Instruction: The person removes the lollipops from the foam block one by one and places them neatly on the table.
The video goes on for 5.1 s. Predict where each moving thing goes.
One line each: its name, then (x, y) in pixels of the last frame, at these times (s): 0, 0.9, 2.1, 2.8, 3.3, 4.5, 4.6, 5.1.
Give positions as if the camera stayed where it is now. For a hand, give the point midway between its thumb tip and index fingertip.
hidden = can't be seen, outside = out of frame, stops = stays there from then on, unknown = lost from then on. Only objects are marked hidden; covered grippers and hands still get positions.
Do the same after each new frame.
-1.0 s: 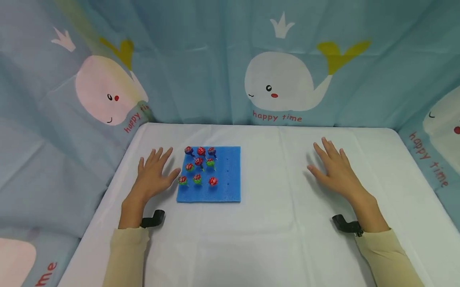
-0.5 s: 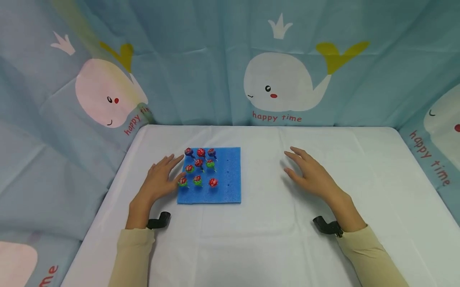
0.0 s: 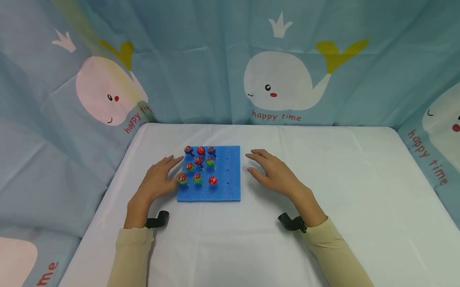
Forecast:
pink lollipop: (213, 181) (213, 181) (210, 178) (209, 177) (211, 176) (219, 166) (222, 164) (237, 156)
right hand: (243, 164) (205, 177) (203, 181) (203, 181) (204, 179) (213, 168) (215, 167) (231, 158)

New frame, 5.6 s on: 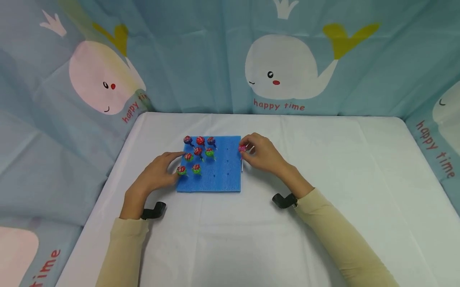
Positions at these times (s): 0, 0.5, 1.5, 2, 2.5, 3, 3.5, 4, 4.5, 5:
pink lollipop: (242, 149) (248, 149) (251, 150) stops
right hand: (236, 150) (243, 150) (244, 150) (240, 146) (226, 148) (212, 151) (203, 154) stops

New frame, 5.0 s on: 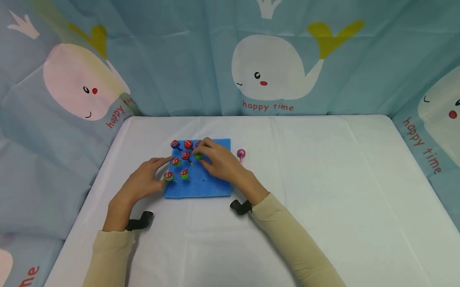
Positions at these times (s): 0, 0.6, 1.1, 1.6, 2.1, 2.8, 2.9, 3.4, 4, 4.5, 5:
green lollipop: (198, 156) (201, 156) (200, 154) (202, 149) (204, 152) (222, 151) (225, 151) (237, 146) (246, 146) (248, 148) (250, 151)
right hand: (191, 159) (192, 158) (192, 157) (195, 150) (197, 154) (216, 153) (218, 153) (231, 147) (241, 147) (243, 149) (244, 152)

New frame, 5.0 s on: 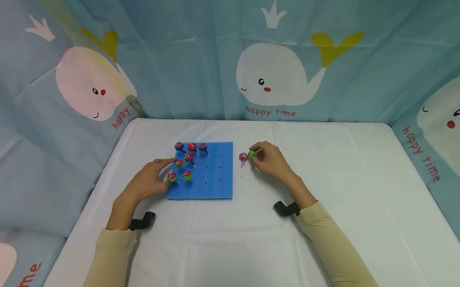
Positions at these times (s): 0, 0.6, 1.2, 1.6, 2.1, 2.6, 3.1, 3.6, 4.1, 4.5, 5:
right hand: (247, 155) (246, 156) (247, 155) (244, 153) (231, 156) (214, 162) (199, 166) (182, 177) (178, 181) stops

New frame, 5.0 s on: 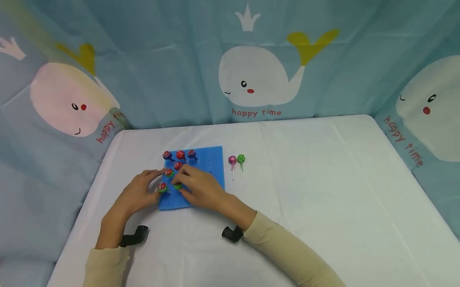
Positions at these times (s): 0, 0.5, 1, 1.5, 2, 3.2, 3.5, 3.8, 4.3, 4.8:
green lollipop: (178, 186) (176, 187) (177, 185) (177, 182) (178, 175) (211, 165) (218, 165) (224, 162) (235, 156) (241, 155)
right hand: (170, 189) (168, 189) (169, 187) (168, 184) (169, 179) (202, 168) (210, 166) (217, 164) (228, 158) (236, 156)

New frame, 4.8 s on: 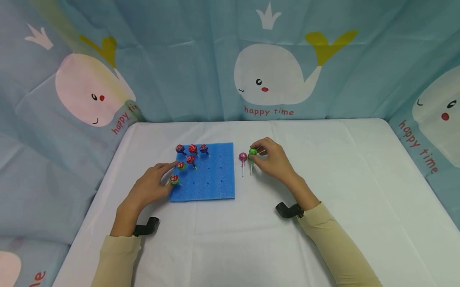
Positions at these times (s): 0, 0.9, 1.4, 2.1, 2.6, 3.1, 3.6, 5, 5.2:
right hand: (247, 153) (253, 154) (253, 155) (254, 155) (252, 151) (241, 153) (227, 156) (195, 152) (195, 151)

